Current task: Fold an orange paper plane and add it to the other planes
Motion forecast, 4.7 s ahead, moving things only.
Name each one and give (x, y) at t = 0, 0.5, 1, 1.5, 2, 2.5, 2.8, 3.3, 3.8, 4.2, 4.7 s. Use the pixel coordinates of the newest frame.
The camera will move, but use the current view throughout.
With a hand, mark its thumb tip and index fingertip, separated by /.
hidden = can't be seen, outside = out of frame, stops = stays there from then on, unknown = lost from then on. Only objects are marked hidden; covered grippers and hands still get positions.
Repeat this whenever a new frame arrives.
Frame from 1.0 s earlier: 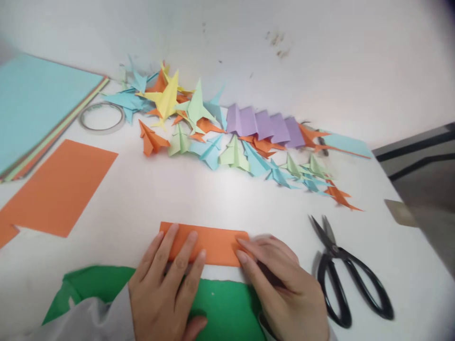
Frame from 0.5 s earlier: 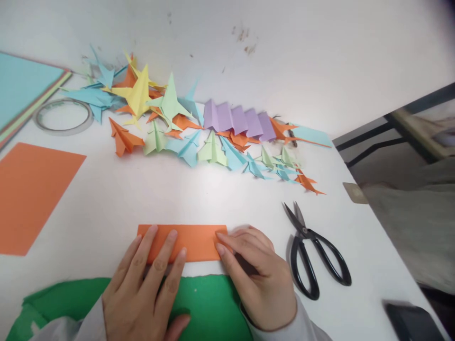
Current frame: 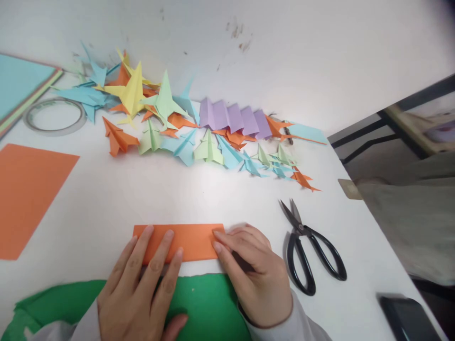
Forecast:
small folded orange paper strip: (178, 242) (178, 243) (181, 243) (181, 243) (180, 241) (177, 236) (177, 237) (176, 233) (177, 234) (178, 237) (180, 217)
left hand: (181, 297)/(183, 253) (182, 296)/(184, 252) (189, 301)/(186, 250) (196, 311)/(188, 252) (193, 304)/(186, 250) (184, 298)/(189, 249) (183, 290)/(187, 242) (178, 286)/(171, 236) (153, 265)/(136, 230) (155, 248)/(158, 233) (169, 230)/(169, 227)
right hand: (219, 244)/(212, 235) (219, 244)/(211, 235) (219, 250)/(214, 236) (214, 256)/(211, 242) (212, 255)/(210, 240) (202, 251)/(206, 233) (173, 284)/(183, 246) (174, 273)/(183, 241) (206, 257)/(207, 244) (199, 260)/(201, 241) (179, 234)/(178, 231)

